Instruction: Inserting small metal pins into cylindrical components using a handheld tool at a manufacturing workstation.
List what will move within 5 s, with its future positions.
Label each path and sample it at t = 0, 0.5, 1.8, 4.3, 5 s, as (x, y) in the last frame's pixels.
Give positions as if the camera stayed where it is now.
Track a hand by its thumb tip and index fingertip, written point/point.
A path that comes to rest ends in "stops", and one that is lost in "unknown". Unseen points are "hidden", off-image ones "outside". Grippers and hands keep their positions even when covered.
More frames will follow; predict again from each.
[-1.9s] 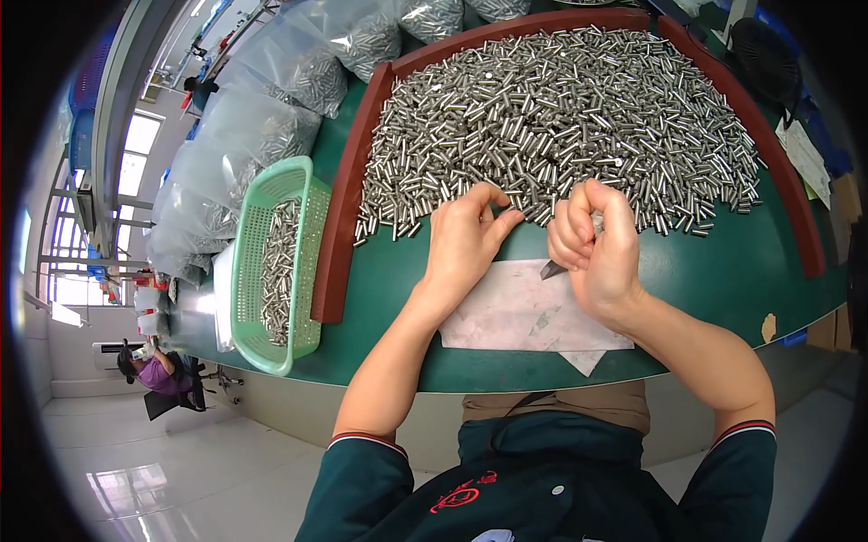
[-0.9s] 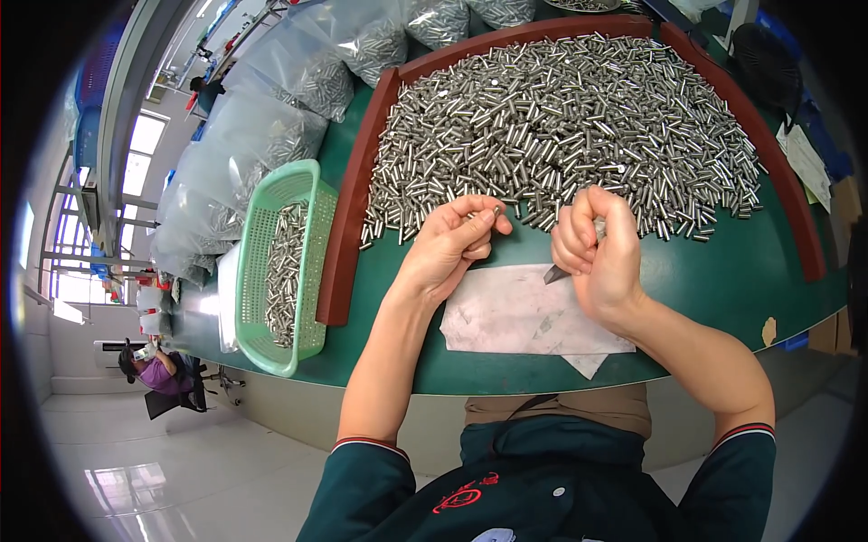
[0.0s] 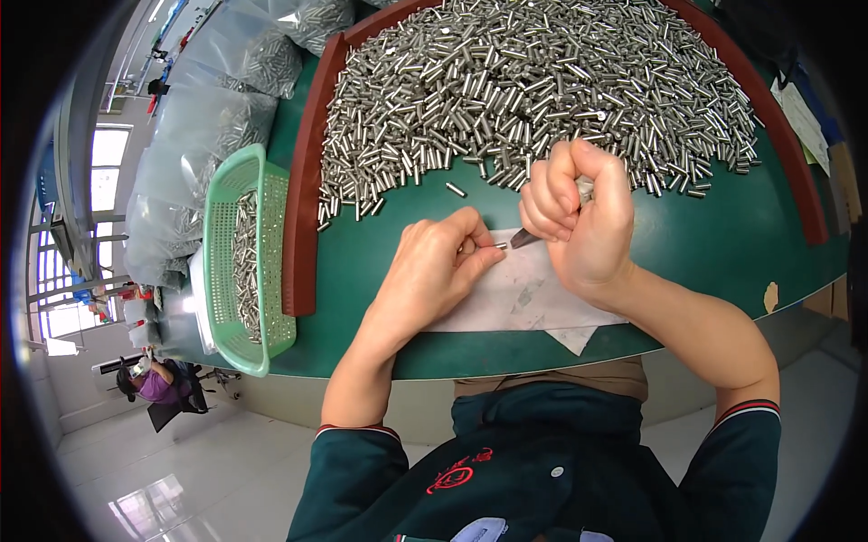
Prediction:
handful of small steel cylinders: (494, 245) (493, 246) (424, 195) (405, 182) (424, 178)
left hand: (490, 255)/(474, 248) (490, 256)/(474, 250) (410, 166)/(434, 174) (390, 152)/(411, 166) (423, 161)/(427, 165)

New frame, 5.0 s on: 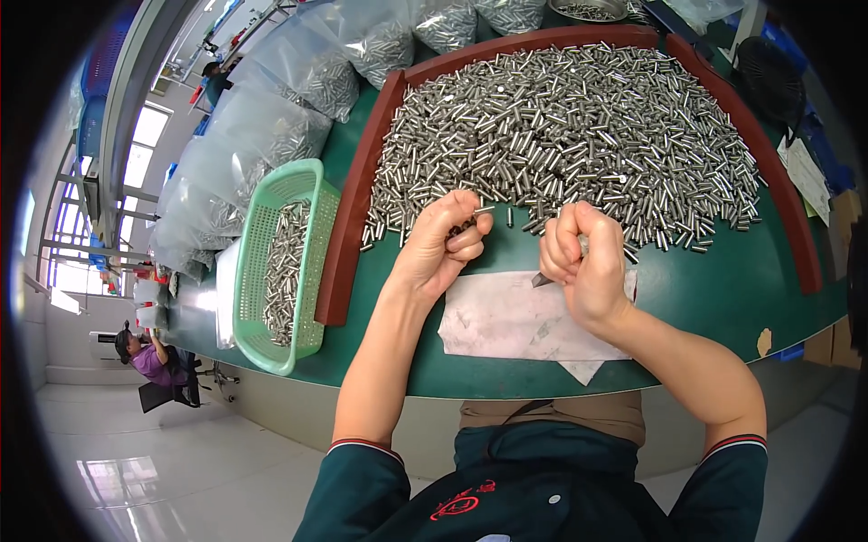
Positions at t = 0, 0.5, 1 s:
left hand: (469, 203)/(471, 207) (484, 222)/(495, 205) (481, 217)/(491, 206)

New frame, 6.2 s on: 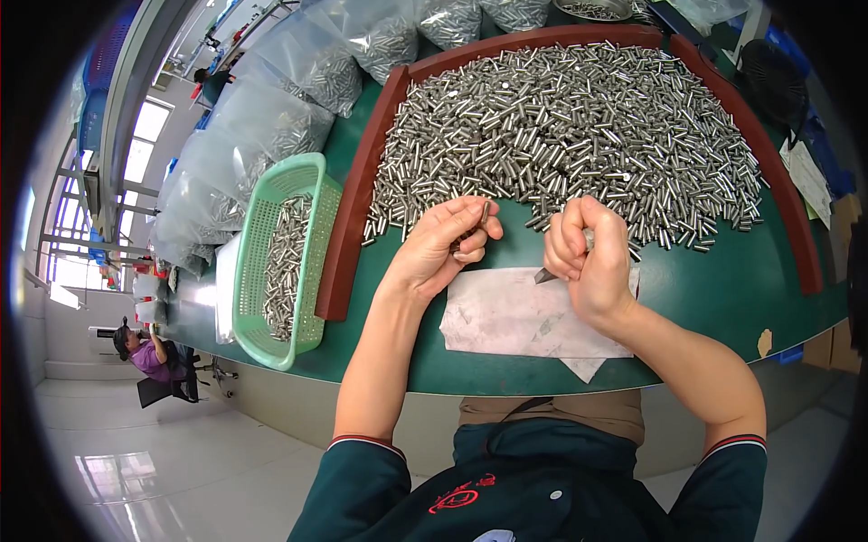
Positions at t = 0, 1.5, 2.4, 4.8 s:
metal hand tool with pointed blade: (562, 259) (558, 264) (601, 257) hidden
handful of small steel cylinders: (475, 222) (512, 278) (507, 248) (492, 196)
left hand: (477, 206)/(490, 210) (513, 287)/(501, 278) (512, 254)/(519, 254) (490, 205)/(490, 197)
right hand: (576, 204)/(580, 248) (578, 212)/(573, 264) (645, 215)/(632, 277) unknown

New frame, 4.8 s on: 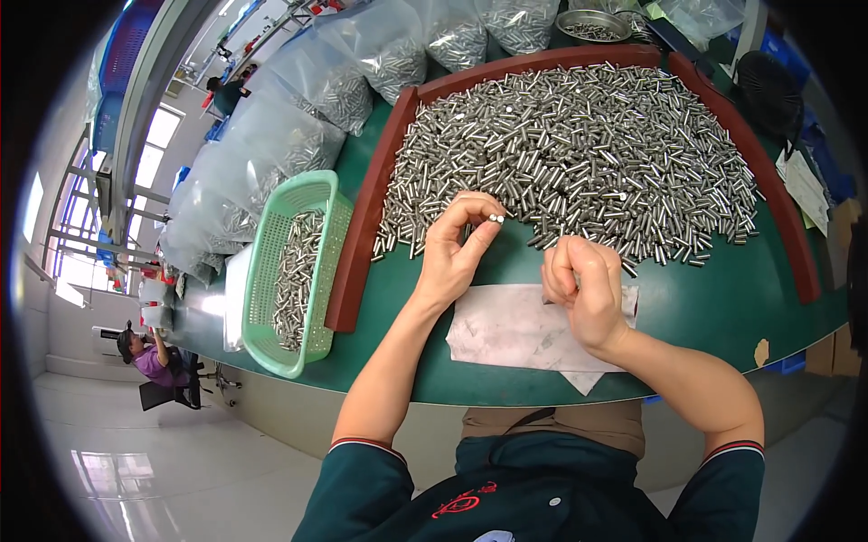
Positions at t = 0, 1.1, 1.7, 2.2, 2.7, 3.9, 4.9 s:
handful of small steel cylinders: (495, 218) (524, 301) (523, 301) (524, 301) (525, 302) (523, 299) (511, 256)
left hand: (493, 226)/(493, 219) (517, 315)/(510, 309) (518, 316)/(511, 310) (519, 318)/(508, 314) (519, 318)/(508, 314) (513, 310)/(505, 305) (512, 265)/(514, 256)

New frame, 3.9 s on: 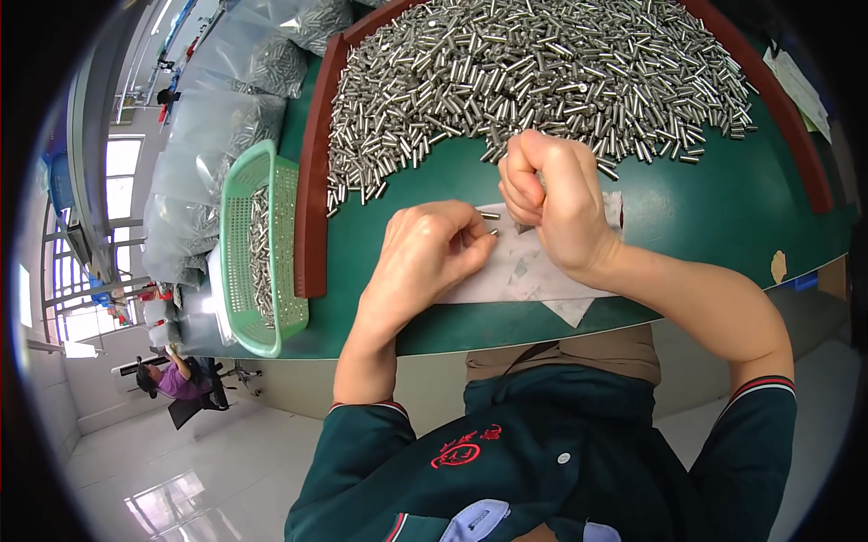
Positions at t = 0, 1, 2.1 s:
metal hand tool with pointed blade: (529, 217) (532, 200) (533, 197)
handful of small steel cylinders: (488, 224) (462, 177) hidden
left hand: (479, 237)/(469, 234) (466, 187)/(466, 176) (438, 146)/(434, 140)
right hand: (524, 137)/(541, 195) (531, 129)/(550, 181) (532, 126)/(547, 173)

